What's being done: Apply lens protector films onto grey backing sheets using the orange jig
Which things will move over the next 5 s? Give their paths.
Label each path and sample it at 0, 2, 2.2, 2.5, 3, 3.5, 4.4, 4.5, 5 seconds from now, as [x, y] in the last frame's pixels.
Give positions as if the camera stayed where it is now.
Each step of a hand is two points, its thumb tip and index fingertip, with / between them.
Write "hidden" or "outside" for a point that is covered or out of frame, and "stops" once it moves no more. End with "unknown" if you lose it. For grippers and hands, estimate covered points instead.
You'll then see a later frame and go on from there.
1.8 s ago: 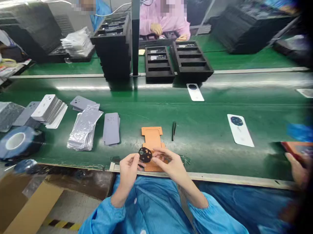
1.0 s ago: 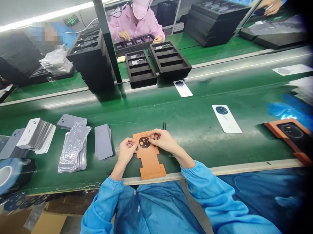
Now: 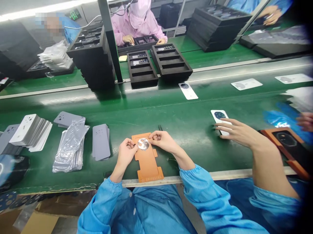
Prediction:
grey and white backing sheet: hidden hidden [144, 168] [142, 156] [148, 161] [147, 158] [144, 159] stops

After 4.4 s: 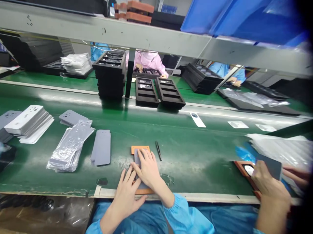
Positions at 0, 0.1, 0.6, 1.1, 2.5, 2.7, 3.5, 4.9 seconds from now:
round black lens protector: hidden hidden hidden [124, 159] [153, 110] stops
grey and white backing sheet: [141, 169] [141, 169] [141, 169] [125, 173] [154, 115] stops
clear film strip of lens protectors: hidden hidden hidden hidden outside outside [18, 227] [16, 188]
round black lens protector: hidden hidden hidden hidden hidden hidden [70, 225] [125, 195]
left hand: [142, 194]/[144, 174] [143, 194]/[144, 173] [136, 177]/[136, 164] [123, 170]/[123, 163] outside [18, 198]/[17, 197] [74, 217]/[81, 208] [123, 186]/[122, 195]
right hand: [133, 162]/[136, 151] [137, 165]/[138, 154] [142, 171]/[143, 160] [134, 181]/[135, 168] unknown

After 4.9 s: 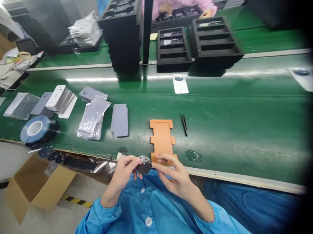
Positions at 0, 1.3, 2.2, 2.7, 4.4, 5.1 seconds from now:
round black lens protector: [143, 165] [164, 129] [164, 129] [163, 129] hidden hidden
grey and white backing sheet: hidden hidden hidden hidden [178, 160] [166, 136]
left hand: [141, 157]/[141, 164] [159, 127]/[153, 126] stops
right hand: [163, 169]/[154, 165] [168, 127]/[167, 124] [168, 126]/[168, 124] [169, 128]/[169, 126] [195, 142]/[197, 134] [172, 122]/[168, 115]

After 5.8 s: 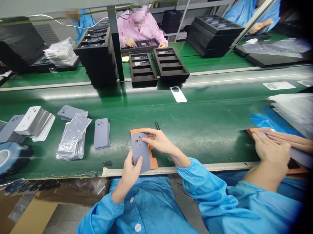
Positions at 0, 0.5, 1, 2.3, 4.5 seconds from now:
grey and white backing sheet: [141, 152] [144, 148] [147, 149] [152, 144] [151, 97]
left hand: [141, 156]/[138, 147] [145, 169]/[145, 153] [145, 170]/[146, 154] [146, 171]/[144, 153] unknown
right hand: [143, 138]/[138, 132] [147, 137]/[141, 131] [145, 141]/[140, 132] [139, 146]/[139, 139] [122, 138]/[126, 131]

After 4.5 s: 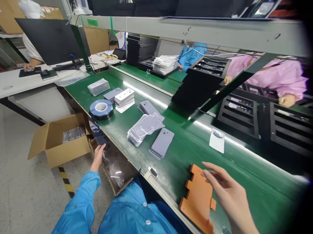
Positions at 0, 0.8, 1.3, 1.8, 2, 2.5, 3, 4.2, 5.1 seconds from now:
clear film strip of lens protectors: hidden [113, 155] [112, 154] [104, 130] stops
round black lens protector: hidden [128, 183] [129, 186] [156, 195] [169, 205] [206, 196] [208, 184] stops
right hand: [203, 170]/[203, 165] [136, 188]/[133, 177] [133, 183]/[128, 180] [165, 198]/[161, 201] [182, 209]/[176, 213] [217, 207]/[215, 197] [216, 188]/[214, 182] stops

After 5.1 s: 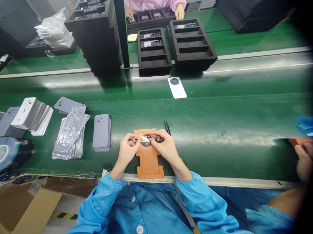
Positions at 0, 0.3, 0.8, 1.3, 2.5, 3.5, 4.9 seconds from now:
grey and white backing sheet: hidden hidden hidden [97, 131] [145, 160] [143, 155] [148, 154]
grey backing sheet: hidden hidden hidden hidden hidden [130, 144] [105, 147]
left hand: [141, 141]/[137, 139] [141, 142]/[137, 139] [140, 142]/[137, 139] [113, 143]/[110, 135] [144, 175]/[149, 167] [129, 161]/[126, 160] [145, 177]/[150, 167]
right hand: [150, 138]/[148, 134] [150, 138]/[150, 135] [149, 140]/[151, 136] [151, 144]/[152, 140] [152, 142]/[146, 135] [153, 140]/[150, 130] [147, 149]/[143, 138]

